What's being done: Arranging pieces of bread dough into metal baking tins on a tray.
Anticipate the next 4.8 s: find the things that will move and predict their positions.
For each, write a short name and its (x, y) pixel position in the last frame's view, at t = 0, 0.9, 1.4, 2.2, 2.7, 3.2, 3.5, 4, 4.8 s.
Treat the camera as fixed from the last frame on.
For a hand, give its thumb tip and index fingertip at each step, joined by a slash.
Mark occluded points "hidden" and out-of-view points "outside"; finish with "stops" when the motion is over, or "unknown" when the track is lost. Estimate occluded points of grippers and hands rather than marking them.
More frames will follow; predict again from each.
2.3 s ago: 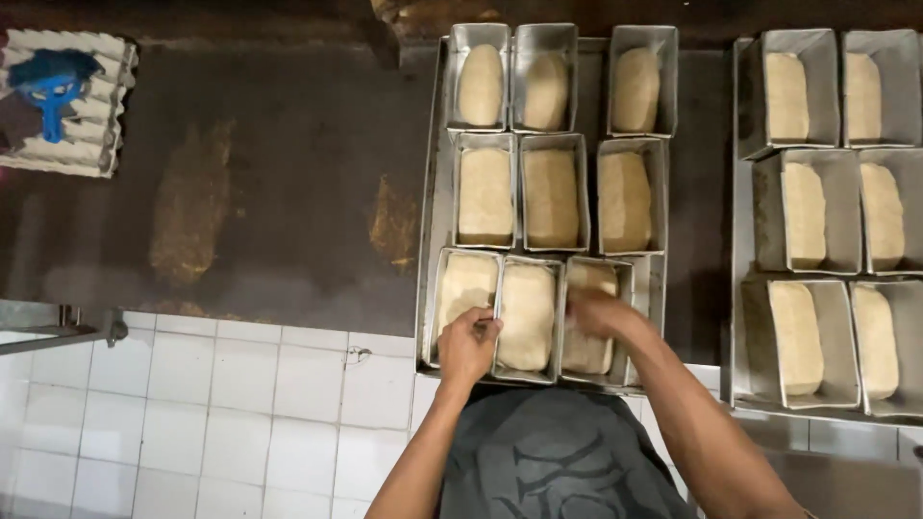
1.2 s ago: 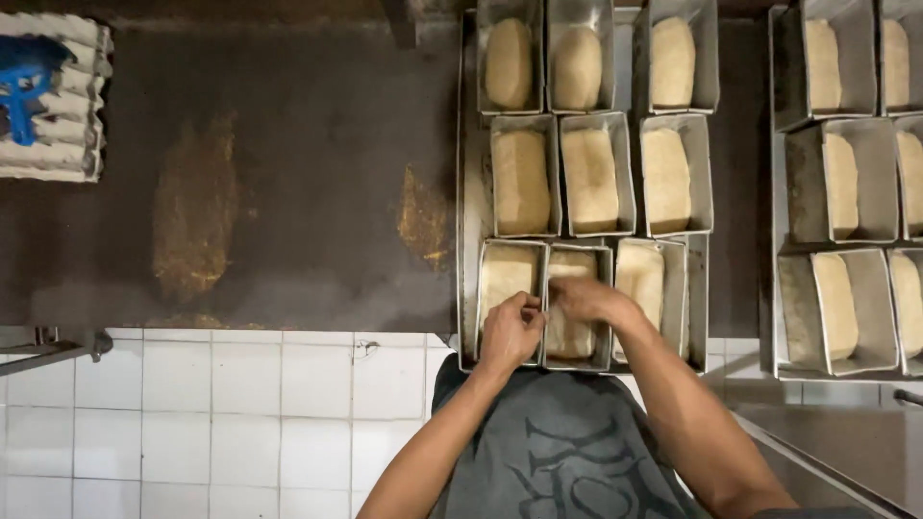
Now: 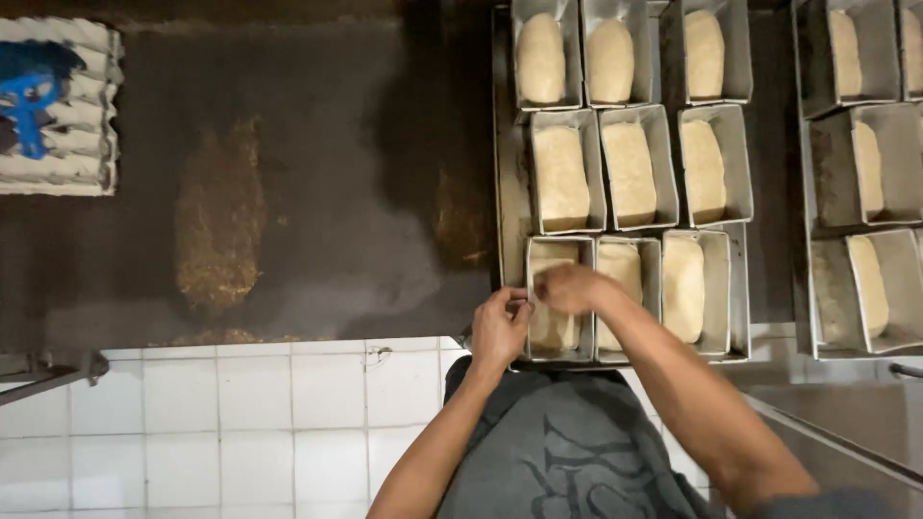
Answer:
metal loaf tin with dough: (545, 55) (545, 55) (545, 55) (558, 55) (578, 158) (590, 446) (595, 479) (590, 418) (588, 316)
metal loaf tin with dough: (617, 53) (617, 53) (617, 53) (622, 60) (665, 160) (668, 461) (665, 485) (659, 420) (653, 313)
metal loaf tin with dough: (714, 50) (714, 50) (714, 50) (692, 57) (764, 151) (755, 472) (747, 491) (738, 421) (721, 306)
left hand: (528, 310)/(524, 302) (537, 308)/(529, 299) (536, 171)/(524, 154) (530, 54)/(515, 46) (543, 194)/(525, 191) (552, 470)/(538, 467) (562, 500)/(548, 499) (562, 439)/(547, 440) (566, 343)/(550, 339)
right hand: (544, 309)/(549, 309) (551, 296)/(552, 294) (679, 70)/(689, 72) (653, 42)/(661, 46) (710, 168)/(726, 166) (713, 481)/(723, 482) (712, 501)/(720, 501) (704, 430)/(711, 427) (684, 318)/(692, 298)

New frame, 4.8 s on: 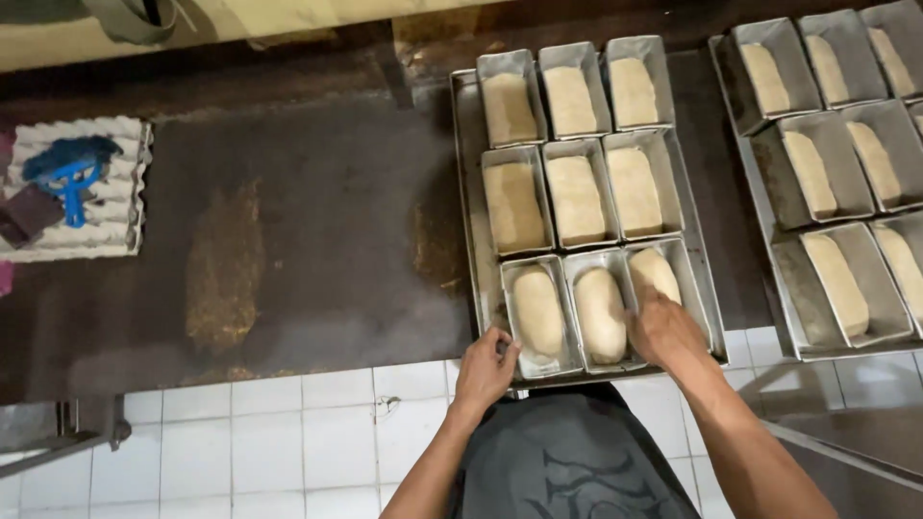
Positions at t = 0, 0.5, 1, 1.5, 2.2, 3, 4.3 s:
left hand: (519, 344)/(506, 342) (507, 340)/(498, 338) (504, 339)/(494, 333) (528, 289)/(526, 261) (502, 329)/(496, 316) (498, 317)/(492, 301) (496, 317)/(491, 303)
right hand: (624, 308)/(632, 289) (526, 353)/(537, 353) (525, 318)/(527, 316) (533, 357)/(531, 351) (523, 353)/(528, 351) (540, 357)/(544, 357) (522, 319)/(531, 318)

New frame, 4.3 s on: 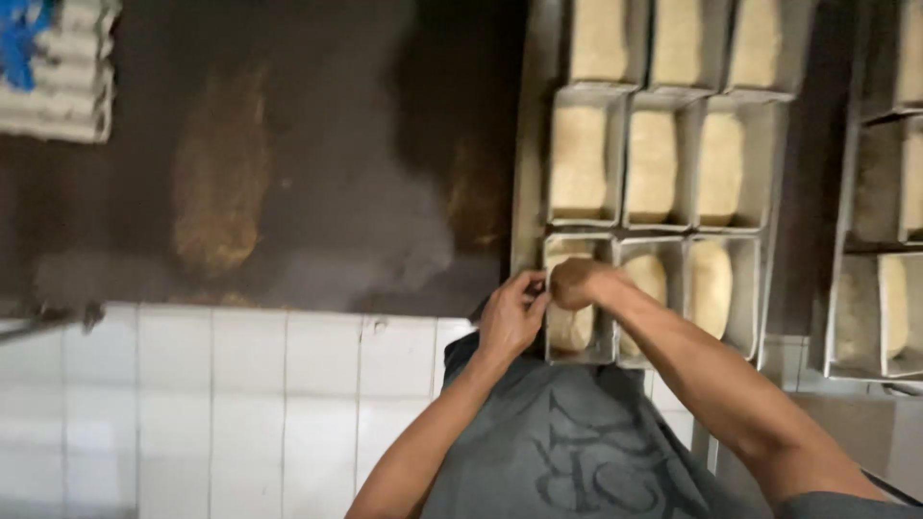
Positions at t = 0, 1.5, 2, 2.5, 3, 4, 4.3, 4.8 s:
left hand: (548, 297)/(544, 279) (547, 300)/(543, 281) (547, 299)/(541, 258) (550, 299)/(547, 264) stops
right hand: (560, 291)/(568, 290) (567, 293)/(557, 274) (573, 294)/(575, 288) (580, 328)/(577, 324) (561, 346)/(559, 339) (564, 283)/(566, 280) (571, 302)/(577, 301) (566, 351)/(576, 342)

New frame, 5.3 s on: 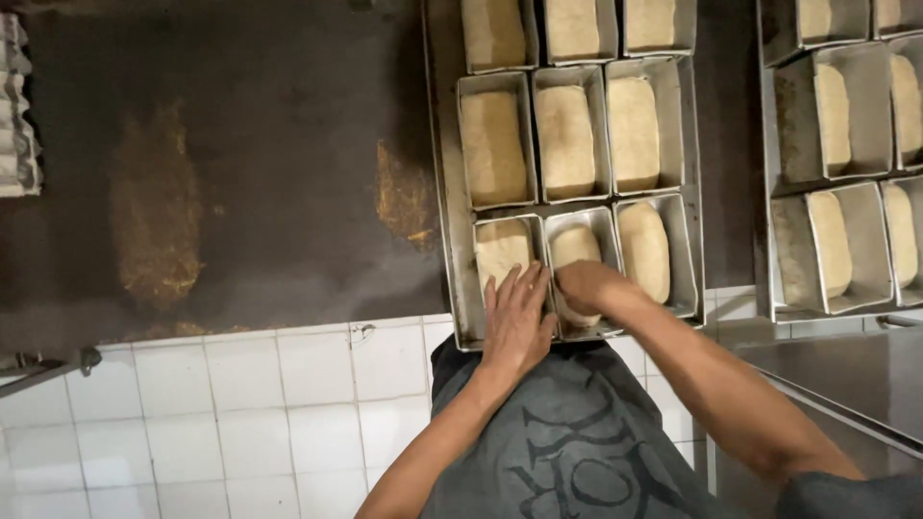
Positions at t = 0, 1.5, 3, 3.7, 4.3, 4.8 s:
right hand: (571, 284)/(574, 285) (561, 257)/(563, 253) (581, 291)/(582, 288) (555, 308)/(563, 301) (557, 258)/(555, 250) (600, 283)/(594, 281)

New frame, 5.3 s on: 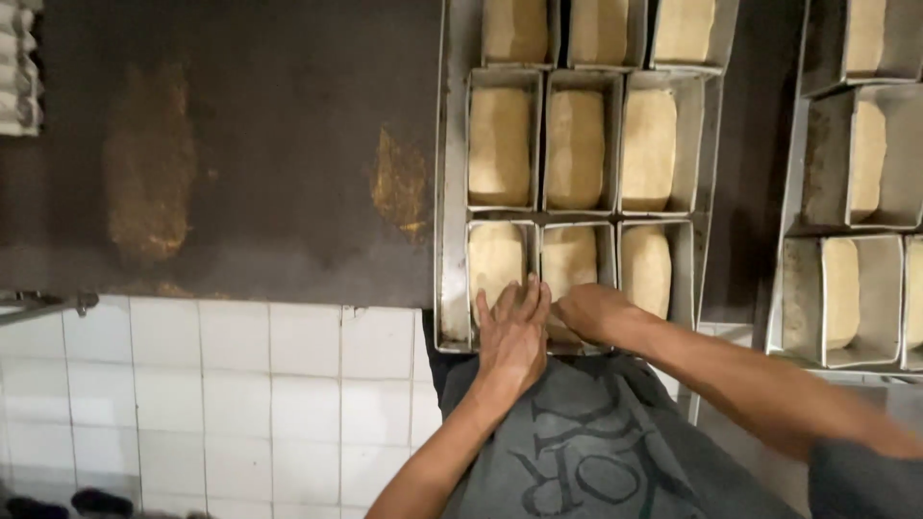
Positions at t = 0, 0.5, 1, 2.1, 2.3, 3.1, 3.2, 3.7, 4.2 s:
left hand: (536, 331)/(542, 282) (538, 328)/(544, 280) (537, 333)/(541, 286) (626, 345)/(630, 280) stops
right hand: (569, 320)/(568, 320) (548, 328)/(552, 320) (543, 281)/(541, 273) (629, 294)/(630, 292) (622, 268)/(625, 268) (617, 282)/(613, 270) (623, 274)/(617, 265) (628, 283)/(638, 287) (643, 321)/(639, 312)

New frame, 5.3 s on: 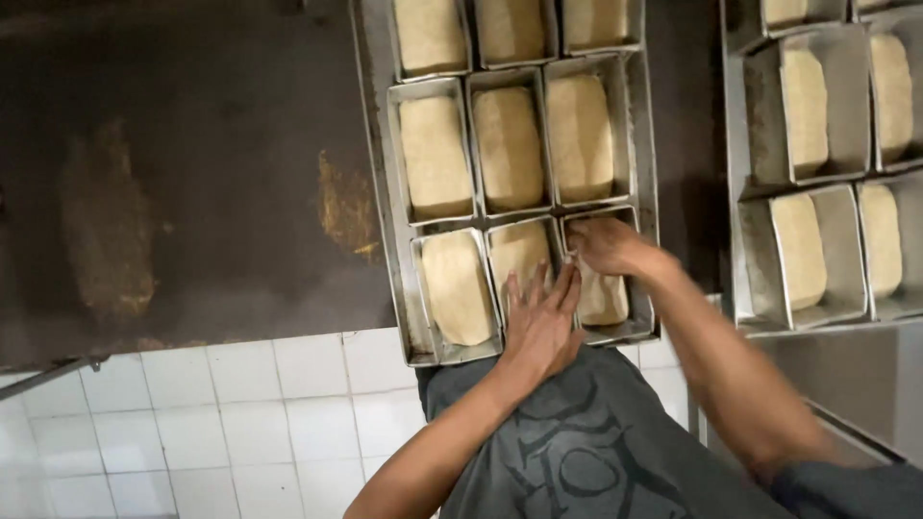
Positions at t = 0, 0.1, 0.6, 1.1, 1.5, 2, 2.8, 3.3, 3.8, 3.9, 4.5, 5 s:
metal loaf tin with dough: (456, 290) (456, 290) (456, 290) (456, 290) (456, 290) (456, 290) (456, 290) (455, 306) (428, 375) (441, 387) (444, 301) (441, 312)
metal loaf tin with dough: (525, 274) (525, 274) (525, 274) (525, 274) (525, 274) (525, 274) (525, 274) (529, 295) (491, 316) (459, 305) (514, 303) (510, 305)
metal loaf tin with dough: (603, 274) (603, 274) (603, 274) (603, 274) (603, 274) (603, 274) (603, 274) (608, 294) (601, 313) (579, 296) (589, 291) (586, 305)
left hand: (579, 342)/(574, 279) (575, 333)/(573, 269) (572, 344)/(571, 278) (575, 335)/(577, 270) (576, 343)/(576, 276) (580, 343)/(580, 279) (576, 348)/(573, 277) (490, 307)/(493, 300) (447, 349)/(449, 345) (438, 356)/(443, 348) (485, 300)/(474, 307) (556, 338)/(553, 301)
right hand: (578, 256)/(578, 253) (579, 244)/(579, 241) (586, 295)/(592, 288) (597, 265)/(605, 266) (605, 308)/(610, 308) (584, 298)/(585, 289) (588, 264)/(589, 261) (592, 283)/(575, 273) (592, 284)/(590, 270) (594, 277)/(597, 265) (613, 299)/(632, 296) (571, 254)/(568, 254)

